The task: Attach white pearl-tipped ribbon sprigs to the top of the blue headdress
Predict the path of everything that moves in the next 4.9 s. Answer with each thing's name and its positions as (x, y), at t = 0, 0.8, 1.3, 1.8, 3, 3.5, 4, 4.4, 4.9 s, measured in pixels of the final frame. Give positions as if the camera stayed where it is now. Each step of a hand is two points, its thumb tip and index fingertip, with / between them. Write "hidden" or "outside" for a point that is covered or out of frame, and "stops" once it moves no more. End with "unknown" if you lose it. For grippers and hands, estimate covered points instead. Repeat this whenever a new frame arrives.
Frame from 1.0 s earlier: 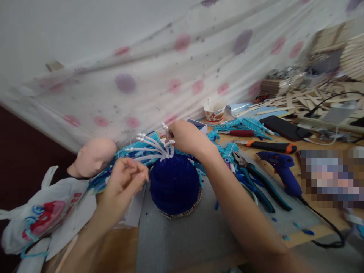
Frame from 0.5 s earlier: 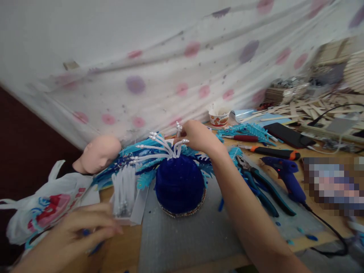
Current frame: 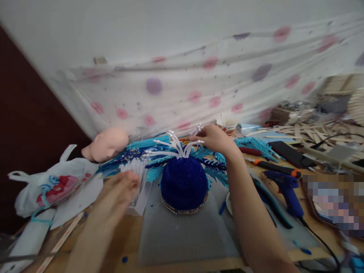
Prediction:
left hand: (129, 175)/(123, 175) (141, 182)/(135, 182) (158, 196)/(154, 188) (160, 191)/(165, 188) (168, 234)/(172, 247) unknown

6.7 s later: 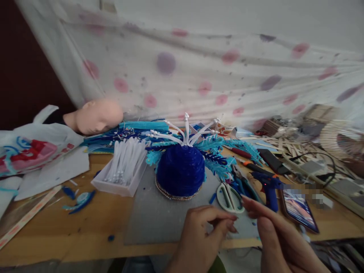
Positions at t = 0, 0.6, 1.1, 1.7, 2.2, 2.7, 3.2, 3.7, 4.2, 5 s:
left hand: (232, 222)/(238, 223) (213, 202)/(220, 203) (202, 200)/(207, 203) (187, 193)/(192, 197) (161, 192)/(160, 191) (155, 188)/(152, 190) (151, 185)/(156, 185) (173, 191)/(180, 193) (148, 185)/(147, 187) (148, 186)/(149, 182)
right hand: (253, 215)/(248, 202) (209, 208)/(208, 208) (224, 189)/(220, 192) (222, 196)/(217, 206) (188, 192)/(186, 194) (176, 197)/(175, 188) (192, 184)/(184, 193) (184, 194)/(177, 190) (217, 187)/(211, 187) (181, 206)/(177, 195)

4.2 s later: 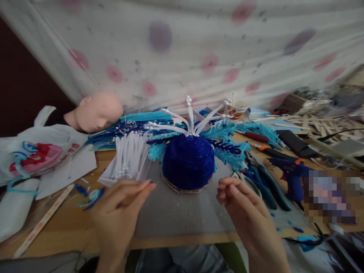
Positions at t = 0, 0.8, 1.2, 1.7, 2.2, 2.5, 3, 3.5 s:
left hand: (151, 183)/(149, 185) (152, 184)/(152, 179) (143, 190)/(143, 183) (124, 190)/(128, 182) (158, 188)/(159, 197) (163, 199)/(164, 213) (157, 186)/(157, 192) (183, 200)/(181, 200)
right hand: (230, 183)/(222, 182) (188, 205)/(183, 194) (158, 193)/(156, 202) (153, 178)/(149, 187) (158, 170)/(155, 194) (170, 171)/(165, 200) (192, 175)/(194, 193) (188, 197)/(188, 202)

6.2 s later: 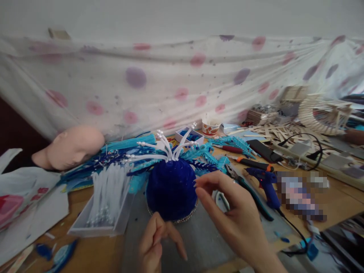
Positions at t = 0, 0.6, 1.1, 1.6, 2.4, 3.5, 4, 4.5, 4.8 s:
right hand: (202, 179)/(199, 178) (184, 215)/(179, 214) (176, 251)/(164, 244) (183, 253)/(187, 254) (183, 226)/(186, 231) (185, 223)/(187, 234) (180, 224)/(181, 220) (179, 219)/(180, 231) (181, 219)/(184, 228)

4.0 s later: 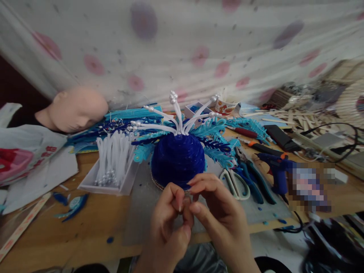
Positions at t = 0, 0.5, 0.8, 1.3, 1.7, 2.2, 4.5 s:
left hand: (191, 219)/(178, 214) (192, 214)/(183, 213) (183, 215)/(172, 208) (156, 197)/(165, 210) (158, 193)/(166, 207) (149, 188)/(158, 202) unknown
right hand: (189, 199)/(191, 196) (187, 195)/(187, 205) (191, 195)/(192, 204) (174, 197)/(174, 197) (165, 194)/(167, 202) (164, 196)/(164, 207) (203, 101)/(202, 108)

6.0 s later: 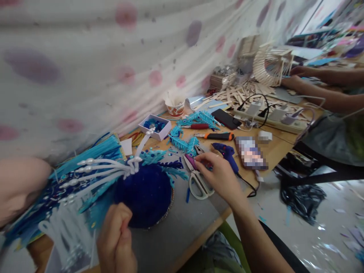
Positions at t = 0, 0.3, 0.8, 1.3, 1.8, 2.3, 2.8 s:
right hand: (195, 162)/(193, 162) (187, 164)/(184, 165) (184, 158)/(183, 159) (185, 156)/(183, 159) (113, 257)/(131, 272) (102, 267)/outside outside

